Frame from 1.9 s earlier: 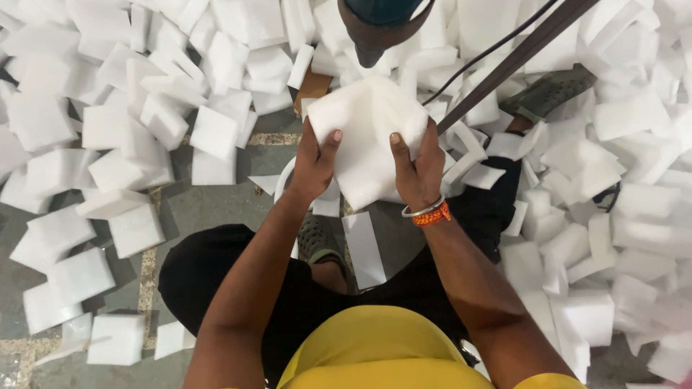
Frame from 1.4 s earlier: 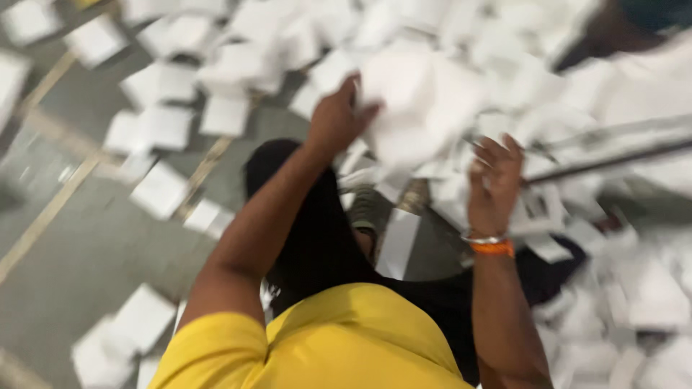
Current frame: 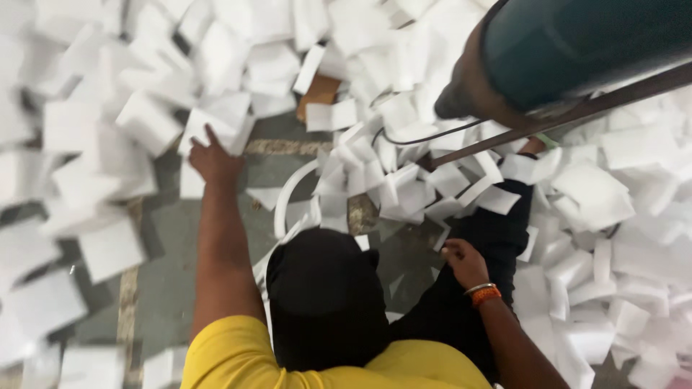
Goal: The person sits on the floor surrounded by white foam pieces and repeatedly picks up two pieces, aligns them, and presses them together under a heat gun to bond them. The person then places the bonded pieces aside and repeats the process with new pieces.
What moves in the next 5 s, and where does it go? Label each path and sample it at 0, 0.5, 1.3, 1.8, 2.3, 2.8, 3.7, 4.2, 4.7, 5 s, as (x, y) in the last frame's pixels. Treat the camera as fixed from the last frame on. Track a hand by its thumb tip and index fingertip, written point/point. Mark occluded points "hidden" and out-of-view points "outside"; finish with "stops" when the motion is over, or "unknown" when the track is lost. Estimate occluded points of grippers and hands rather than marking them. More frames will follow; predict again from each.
flat white foam square: (210, 132) (237, 154) (242, 177) (245, 194) (415, 238) (426, 252) (442, 236) (433, 241) (451, 249) (458, 245)
L-shaped white foam piece: (592, 197) (592, 197) (592, 197) (592, 197) (592, 197) (576, 197) (466, 232) (470, 241) (479, 246) (482, 241)
left hand: (243, 155)/(202, 121) (248, 183)/(223, 146) (279, 244)/(264, 219) (229, 214)/(199, 194) (379, 249)/(360, 211) (393, 264)/(374, 222) (422, 233)/(411, 218) (427, 244)/(401, 203) (448, 254)/(413, 197) (450, 247)/(418, 193)
right hand: (444, 250)/(447, 242) (447, 254)/(450, 245) (538, 265)/(538, 259) (610, 217)/(664, 219) (570, 229)/(579, 210) (562, 215)/(563, 209) (491, 232)/(504, 208) (473, 260)/(507, 221) (490, 259)/(515, 226) (496, 252)/(515, 220)

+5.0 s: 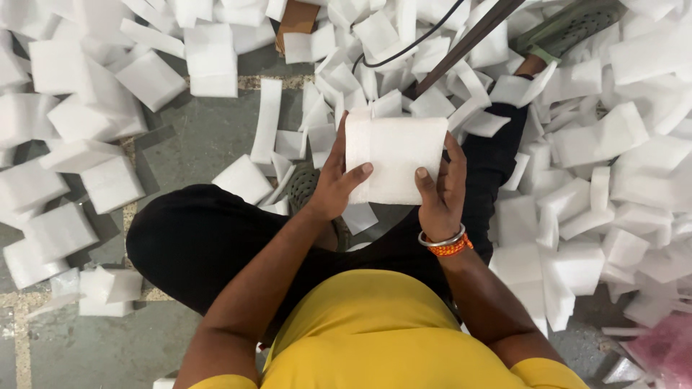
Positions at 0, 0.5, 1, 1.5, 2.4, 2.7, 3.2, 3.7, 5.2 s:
flat white foam square: (359, 156) (337, 77) (321, 16) (328, 110) (342, 130) (341, 121) (330, 33) (333, 14) (350, 125)
L-shaped white foam piece: (409, 160) (390, 68) (374, 9) (373, 96) (391, 126) (389, 113) (386, 20) (379, 9) (406, 156)
left hand: (371, 167)/(347, 116) (326, 69)/(346, 61) outside (319, 101)/(322, 80) (345, 137)/(323, 91) (337, 120)/(331, 90) (319, 30)/(331, 8) outside (347, 158)/(331, 119)
right hand: (421, 170)/(445, 135) (416, 67)/(419, 39) outside (390, 95)/(409, 58) (395, 135)/(421, 87) (398, 122)/(424, 76) (408, 26)/outside outside (411, 151)/(444, 100)

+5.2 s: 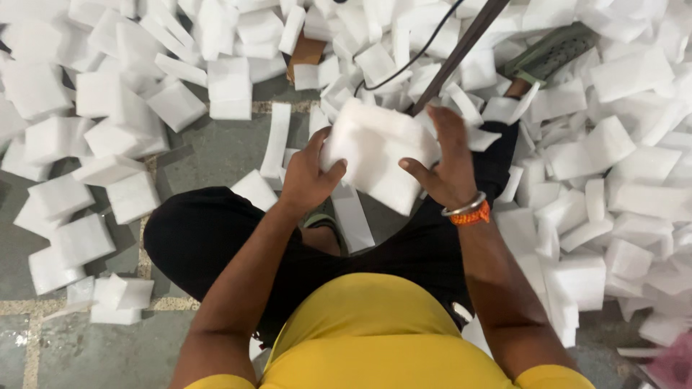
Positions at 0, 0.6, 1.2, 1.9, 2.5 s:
flat white foam square: (344, 135) (351, 135) (351, 114) (310, 48) (236, 128)
L-shaped white foam piece: (391, 157) (399, 152) (400, 140) (369, 63) (293, 148)
left hand: (342, 166)/(327, 131) (357, 165)/(351, 135) (346, 154)/(337, 125) (318, 89)/(300, 52) (240, 160)/(189, 119)
right hand: (401, 157)/(429, 110) (416, 142)/(415, 124) (415, 135)/(430, 116) (383, 50)/(392, 38) (303, 134)/(311, 98)

